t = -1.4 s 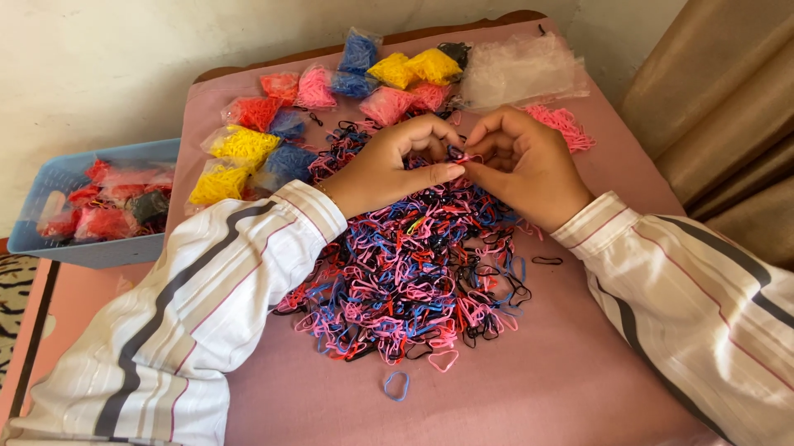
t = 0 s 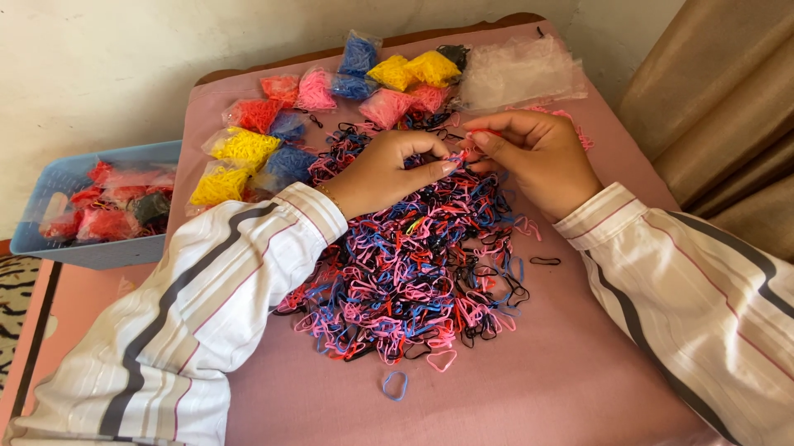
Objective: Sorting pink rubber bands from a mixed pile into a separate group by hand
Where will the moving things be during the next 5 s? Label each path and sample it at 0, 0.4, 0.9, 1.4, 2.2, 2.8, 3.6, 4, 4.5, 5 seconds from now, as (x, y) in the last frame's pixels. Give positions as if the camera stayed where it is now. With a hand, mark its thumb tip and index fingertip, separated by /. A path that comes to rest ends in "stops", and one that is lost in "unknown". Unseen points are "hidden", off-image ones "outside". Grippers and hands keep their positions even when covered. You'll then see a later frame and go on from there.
clump of mixed rubber bands: (444, 159) (443, 158) (443, 160) (426, 164) (420, 161) (424, 164) (430, 167) (436, 169) (436, 165) (428, 166)
pink rubber band: (468, 149) (466, 153) (461, 157) (457, 158) (486, 128) hidden hidden hidden hidden hidden
left hand: (450, 163)/(456, 169) (449, 163)/(455, 168) (452, 167)/(457, 170) (463, 171)/(461, 178) (440, 169)/(441, 178) (427, 144)/(440, 155) (413, 178)/(454, 126) (430, 175)/(454, 138) (465, 181)/(466, 178) (459, 173)/(454, 176)
right hand: (478, 137)/(468, 122) (486, 124)/(467, 129) (463, 159)/(460, 142) (461, 158)/(462, 141) (491, 124)/(494, 112) (475, 161)/(462, 145) (456, 179)/(443, 149) (459, 186)/(447, 170) (454, 177)/(450, 164) (462, 163)/(460, 153)

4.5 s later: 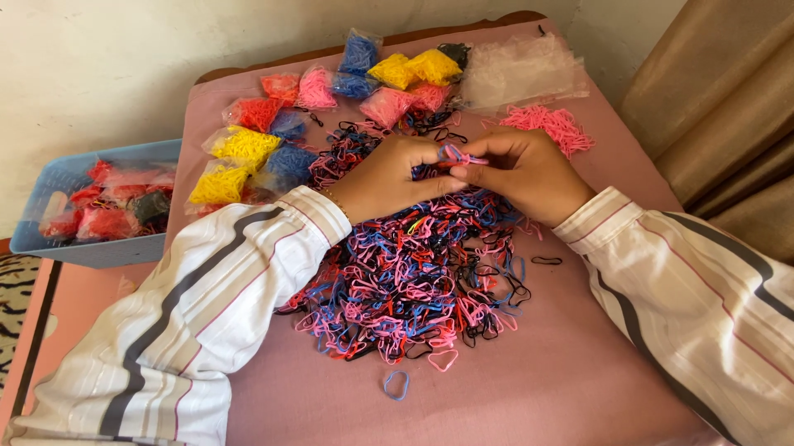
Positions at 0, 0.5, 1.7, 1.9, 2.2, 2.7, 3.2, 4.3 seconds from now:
clump of mixed rubber bands: (437, 162) (429, 164) (441, 159) (436, 158) (443, 157) (446, 189) (432, 171) (431, 168)
small bunch of pink rubber bands: (466, 156) (468, 149) hidden hidden hidden hidden hidden (509, 152)
left hand: (466, 179)/(467, 176) (460, 170)/(456, 174) (454, 164)/(452, 163) (450, 156)/(454, 159) (440, 151)/(449, 152) (463, 208)/(467, 178) (455, 181)/(458, 179) (450, 178)/(453, 178)
right hand: (455, 175)/(451, 162) (463, 161)/(461, 151) (469, 162)/(460, 145) (477, 147)/(462, 137) (484, 141)/(469, 133) (497, 127)/(488, 119) (455, 174)/(455, 166) (504, 138)/(503, 135)

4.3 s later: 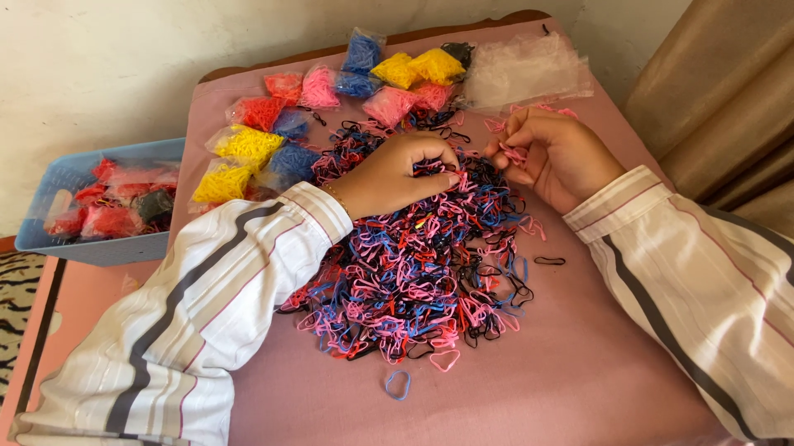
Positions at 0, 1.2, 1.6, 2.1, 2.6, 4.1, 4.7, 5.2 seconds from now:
clump of mixed rubber bands: (434, 167) (435, 169) (432, 169) (433, 163) (448, 200) (410, 136) (428, 171) (433, 165)
small bunch of pink rubber bands: (512, 152) (459, 164) (486, 165) (563, 118) (547, 131) hidden hidden hidden
left hand: (454, 178)/(457, 178) (456, 178)/(448, 181) (452, 176)/(445, 181) (445, 176)/(459, 159) (465, 218)/(490, 203) (392, 129)/(414, 124) (449, 191)/(460, 142) (446, 171)/(459, 157)
right hand: (508, 138)/(507, 135) (469, 165)/(471, 171) (477, 146)/(481, 159) (566, 79)/(564, 93) (571, 99)/(574, 81) (499, 140)/(486, 129) (458, 194)/(438, 182) (459, 204)/(457, 176)

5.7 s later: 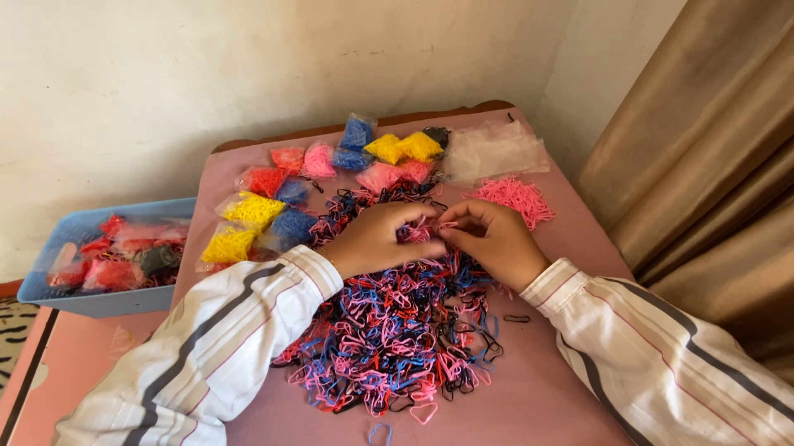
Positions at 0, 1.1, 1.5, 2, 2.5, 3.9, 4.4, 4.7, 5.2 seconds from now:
clump of mixed rubber bands: (417, 230) (416, 232) (413, 228) (408, 222) (410, 223) (406, 229) (407, 229) (408, 229) (418, 251)
small bunch of pink rubber bands: (447, 224) (447, 221) (435, 220) (421, 219) (434, 212) (442, 205) (445, 206) (458, 193) (459, 207)
left hand: (447, 249)/(442, 218) (415, 253)/(441, 208) (419, 237)/(440, 206) (414, 231)/(433, 202) (433, 233)/(433, 218) (429, 229)/(428, 226) (420, 214)/(423, 220) (431, 228)/(435, 210) (440, 257)/(443, 249)
right hand: (443, 235)/(439, 220) (451, 209)/(450, 217) (444, 216)/(444, 220) (427, 227)/(424, 219) (434, 220)/(430, 204) (438, 219)/(432, 205) (438, 218)/(434, 207) (457, 200)/(450, 194) (462, 189)/(453, 197)

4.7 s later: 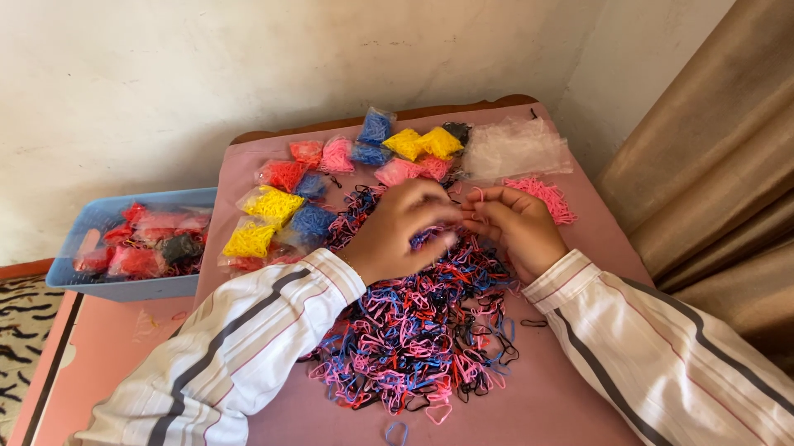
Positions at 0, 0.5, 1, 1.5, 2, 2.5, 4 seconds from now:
clump of mixed rubber bands: (429, 235) (436, 255) (433, 254) (434, 253) (434, 253) (432, 247) (425, 246)
small bunch of pink rubber bands: (479, 197) (478, 210) (478, 216) (477, 217) (476, 217) hidden hidden
left hand: (452, 236)/(456, 216) (458, 262)/(462, 254) (451, 252)/(457, 250) (452, 251)/(456, 249) (451, 251)/(455, 250) (447, 247)/(453, 245) (446, 249)/(447, 251)
right hand: (477, 204)/(470, 197) (482, 193)/(472, 199) (475, 198)/(472, 203) (471, 201)/(469, 205) (472, 200)/(470, 205) (469, 206)/(468, 209) (463, 215)/(461, 215)

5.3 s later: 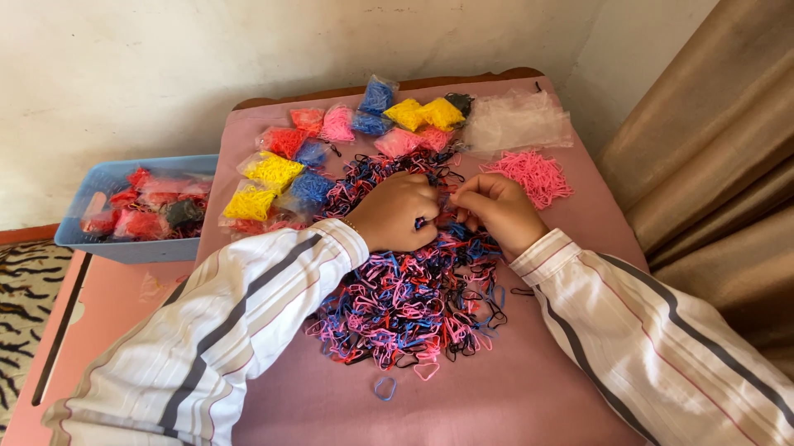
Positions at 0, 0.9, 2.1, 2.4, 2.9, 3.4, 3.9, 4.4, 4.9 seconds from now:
left hand: (435, 223)/(415, 226) (447, 225)/(439, 227) (435, 233)/(434, 229) (431, 239)/(415, 238) (434, 238)/(417, 236) (424, 236)/(422, 232) (422, 237)/(422, 232) (420, 229)/(424, 222) (421, 231)/(419, 229)
right hand: (455, 195)/(454, 199) (450, 206)/(451, 209) (452, 209)/(452, 211) (453, 214)/(453, 209) (455, 207)/(451, 199) (500, 190)/(485, 167) (526, 183)/(512, 154) (475, 202)/(455, 188) (461, 213)/(448, 199)

